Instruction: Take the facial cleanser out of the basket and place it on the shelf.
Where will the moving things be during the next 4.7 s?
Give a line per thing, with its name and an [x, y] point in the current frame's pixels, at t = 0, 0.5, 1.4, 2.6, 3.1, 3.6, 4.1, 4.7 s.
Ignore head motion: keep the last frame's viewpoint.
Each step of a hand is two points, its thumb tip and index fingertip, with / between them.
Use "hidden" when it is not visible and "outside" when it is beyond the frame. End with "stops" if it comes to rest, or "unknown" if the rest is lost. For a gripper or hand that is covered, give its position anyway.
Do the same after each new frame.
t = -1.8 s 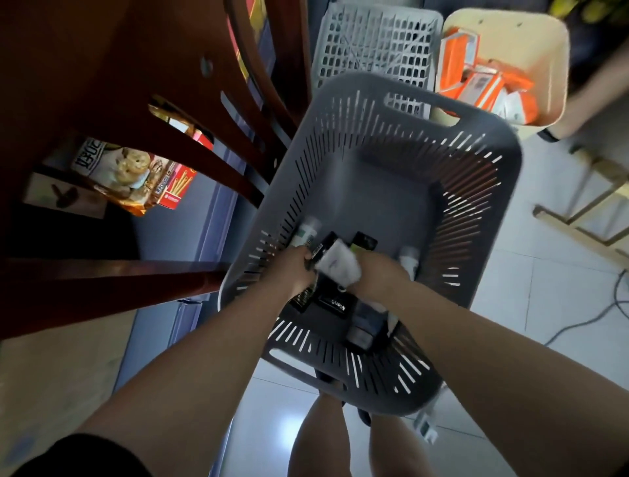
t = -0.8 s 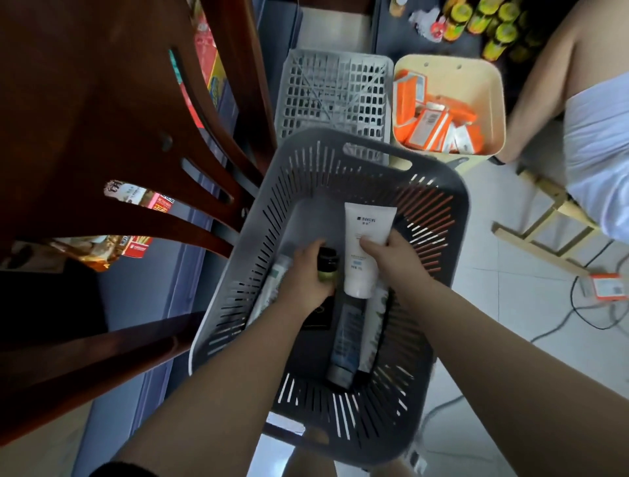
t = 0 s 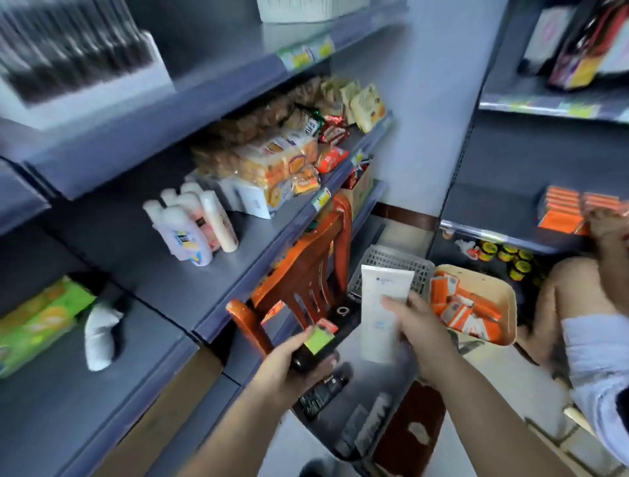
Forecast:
white Manting cleanser tube: [382, 313] [173, 230] hidden hidden hidden hidden hidden hidden
black and green tube with orange band: [327, 332] [105, 281] hidden hidden hidden hidden hidden hidden
left hand: [317, 333]/[325, 335] [91, 316]/[83, 291] unknown
right hand: [377, 297]/[377, 291] [174, 173]/[160, 179] unknown

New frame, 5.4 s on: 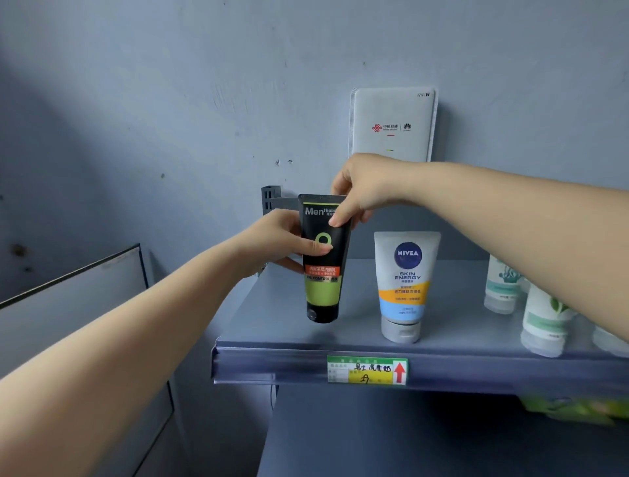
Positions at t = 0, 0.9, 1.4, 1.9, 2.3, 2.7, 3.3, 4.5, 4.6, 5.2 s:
black and green tube with orange band: [323, 258] [322, 276] [330, 294] stops
left hand: [329, 251]/[333, 239] [322, 231]/[314, 209] [450, 223]/[428, 184] outside outside outside outside outside outside outside
right hand: [330, 226]/[338, 215] [327, 206]/[325, 195] [514, 180]/[500, 159] outside outside outside outside outside outside outside

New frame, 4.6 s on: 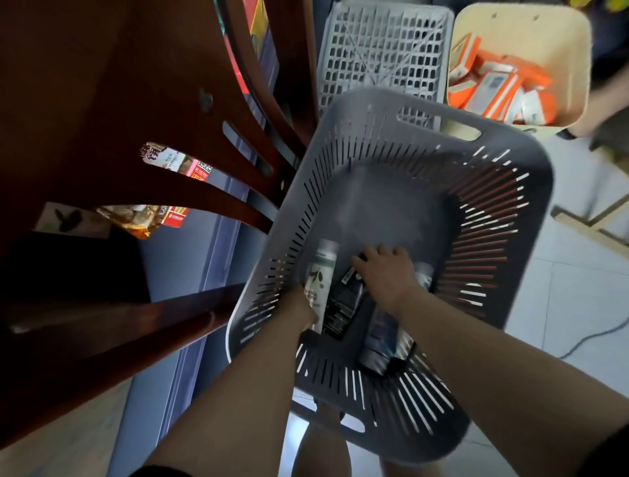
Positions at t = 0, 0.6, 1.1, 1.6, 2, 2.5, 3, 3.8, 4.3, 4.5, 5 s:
white green-tea cleanser tube: [318, 283] [331, 265] [322, 257] [405, 386] hidden hidden hidden hidden hidden hidden hidden
black and green tube with purple band: [344, 300] [372, 264] [380, 227] hidden hidden hidden hidden hidden hidden hidden hidden
left hand: [318, 320]/[304, 285] [338, 289]/[323, 275] [311, 264]/[307, 257] [332, 303]/[342, 302] unknown
right hand: [370, 272]/[350, 248] [393, 298]/[373, 278] [393, 232]/[390, 223] [419, 171]/[400, 170] unknown

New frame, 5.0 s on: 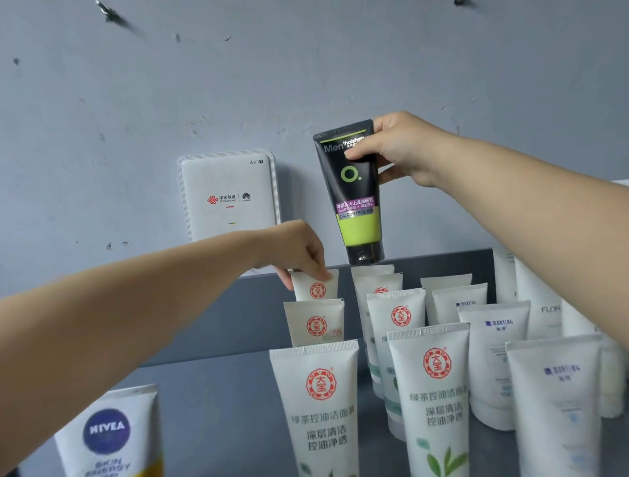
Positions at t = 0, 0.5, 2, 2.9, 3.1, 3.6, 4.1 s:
white green-tea cleanser tube: [316, 293] [311, 294] [254, 360] stops
black and green tube with purple band: [353, 193] [343, 195] [51, 247] [12, 358] [18, 354] [15, 355] hidden
left hand: [328, 281]/[320, 278] [331, 290]/[328, 287] [45, 193]/[44, 193] [34, 368]/[29, 368] [37, 364]/[41, 362] [6, 262]/[21, 257] [274, 242]/[292, 206]
right hand: [347, 157]/[347, 149] [337, 159]/[334, 149] [70, 194]/[73, 171] [69, 357]/[64, 356] [56, 362]/[72, 353] [82, 255]/[84, 258] [347, 216]/[339, 202]

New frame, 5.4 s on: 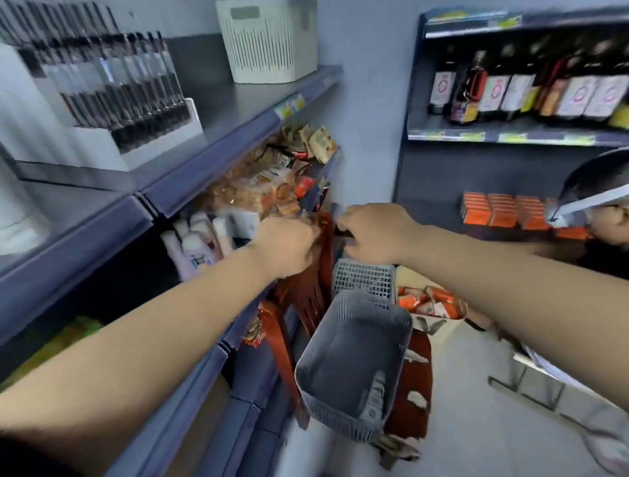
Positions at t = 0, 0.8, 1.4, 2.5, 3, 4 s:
Nivea Men cleanser tube: hidden [363, 414] [363, 414] [366, 413] [355, 409] [356, 292]
white green-tea cleanser tube: [374, 400] [374, 400] [379, 386] [369, 359] [372, 355] [386, 267]
left hand: [311, 244]/[311, 231] [339, 365]/[339, 361] [358, 397]/[361, 400] [370, 407]/[359, 401] [359, 403]/[354, 397] [362, 272]/[358, 276]
right hand: [343, 237]/[343, 223] [365, 370]/[368, 363] [373, 397]/[376, 385] [375, 372]/[379, 371] [379, 365]/[383, 362] [384, 254]/[392, 260]

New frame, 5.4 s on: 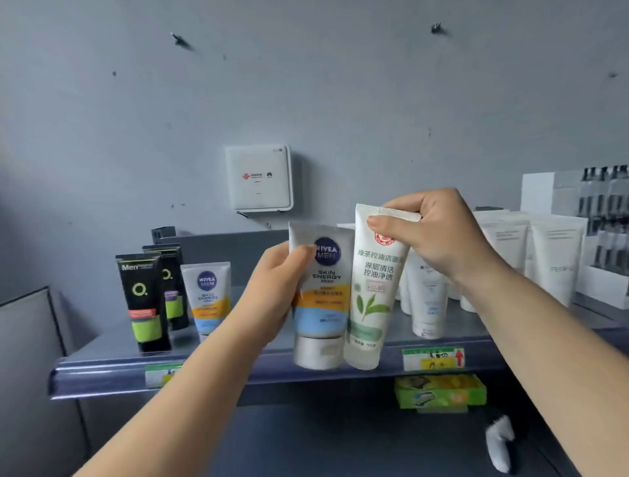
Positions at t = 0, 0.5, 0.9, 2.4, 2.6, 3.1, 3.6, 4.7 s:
Nivea Men cleanser tube: [320, 295] [242, 200] [230, 174] [228, 266] [224, 265] [221, 276] stops
white green-tea cleanser tube: [375, 285] [317, 208] [295, 177] [268, 203] [267, 199] [279, 182] [306, 215] [308, 231]
left hand: [314, 249]/[328, 260] [243, 167]/[250, 163] [219, 148]/[220, 142] [214, 267]/[211, 255] [211, 273]/[211, 258] [277, 169]/[280, 158] [302, 206]/[301, 197] [307, 225]/[305, 224]
right hand: [362, 217]/[368, 228] [305, 149]/[306, 155] [286, 124]/[290, 127] [257, 167]/[256, 162] [257, 164]/[256, 160] [275, 151]/[275, 149] [306, 191]/[304, 189] [313, 216]/[310, 215]

